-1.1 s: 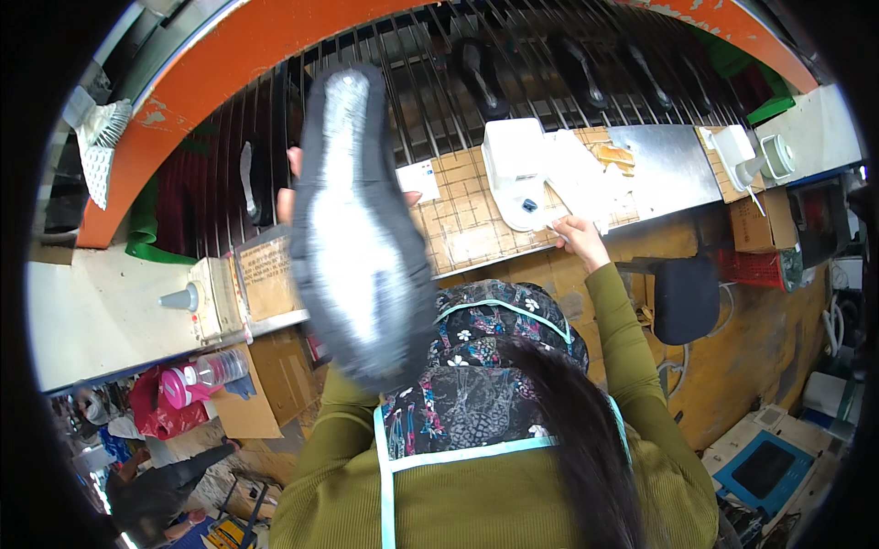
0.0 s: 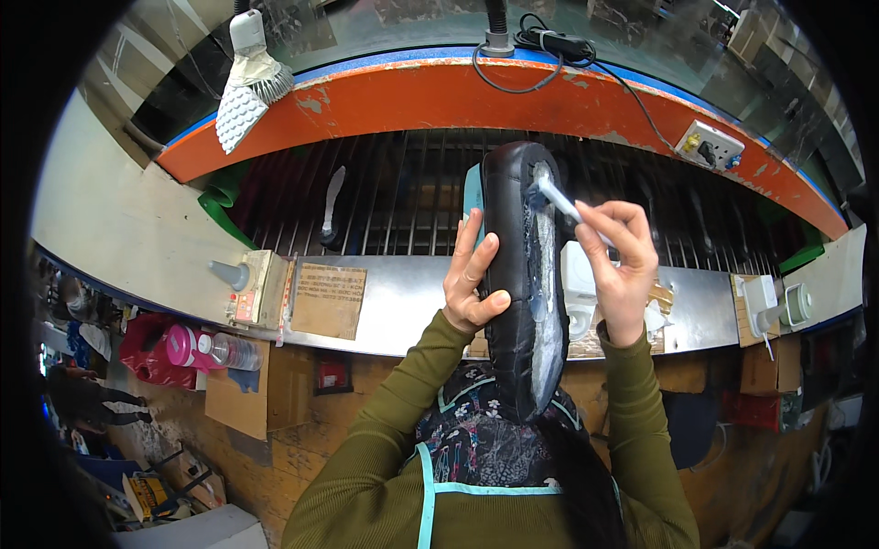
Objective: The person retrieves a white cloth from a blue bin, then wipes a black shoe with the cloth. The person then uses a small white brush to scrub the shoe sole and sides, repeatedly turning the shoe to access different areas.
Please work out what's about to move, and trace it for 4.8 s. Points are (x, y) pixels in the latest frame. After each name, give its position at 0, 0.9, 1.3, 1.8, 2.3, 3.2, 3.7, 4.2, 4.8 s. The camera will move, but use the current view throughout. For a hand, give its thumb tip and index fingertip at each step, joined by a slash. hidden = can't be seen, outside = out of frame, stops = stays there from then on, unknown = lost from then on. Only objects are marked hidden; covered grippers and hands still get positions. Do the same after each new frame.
black shoe on a teal last: (525, 274) (514, 266) (511, 263) (514, 262) (513, 262) (503, 264) (494, 255) (492, 251) (492, 246)
small white brush: (564, 206) (552, 269) (548, 287) (553, 276) (553, 308) (550, 298) (540, 257) (540, 277) (536, 263)
left hand: (499, 297)/(490, 234) (502, 275)/(499, 267) (501, 261)/(500, 262) (505, 261)/(506, 257) (502, 256)/(506, 253) (503, 256)/(494, 234) (489, 251)/(488, 233) (488, 243)/(483, 218) (486, 237)/(483, 213)
right hand: (581, 230)/(582, 205) (574, 281)/(570, 262) (574, 294)/(569, 276) (576, 285)/(573, 266) (577, 298)/(574, 281) (566, 318)/(566, 298) (563, 277)/(560, 258) (561, 287)/(557, 270) (557, 273)/(553, 255)

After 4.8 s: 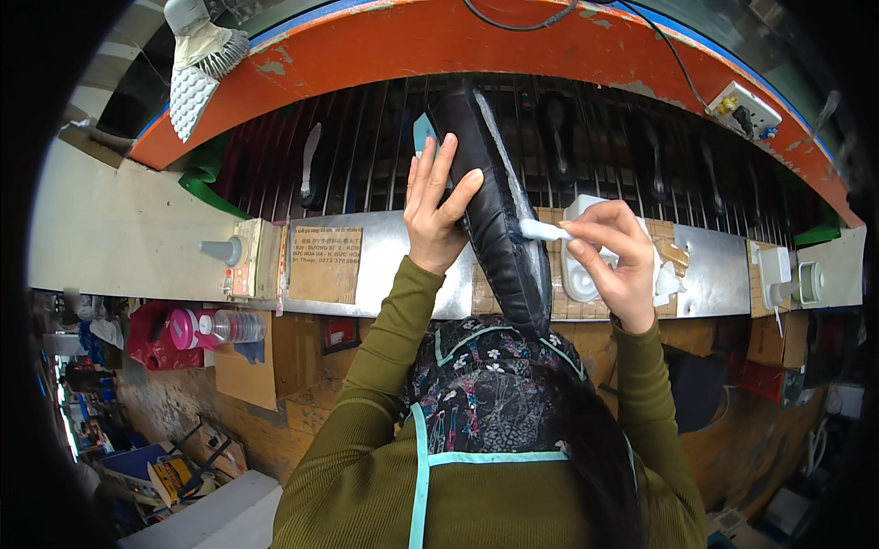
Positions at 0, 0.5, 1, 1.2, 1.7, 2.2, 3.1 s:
black shoe on a teal last: (494, 209) (492, 213) (487, 223) (485, 224) (480, 219) (483, 220) (479, 226)
small white brush: (547, 231) (544, 238) (542, 263) (536, 244) (541, 260) (536, 242) (542, 270)
left hand: (488, 196)/(483, 173) (489, 201)/(465, 165) (485, 213)/(464, 172) (483, 214)/(465, 174) (477, 204)/(450, 161) (476, 207)/(455, 162) (472, 213)/(450, 167)
right hand: (570, 243)/(566, 223) (565, 262)/(560, 245) (562, 284)/(559, 264) (559, 265)/(557, 243) (560, 275)/(556, 255) (560, 263)/(555, 244) (569, 290)/(568, 274)

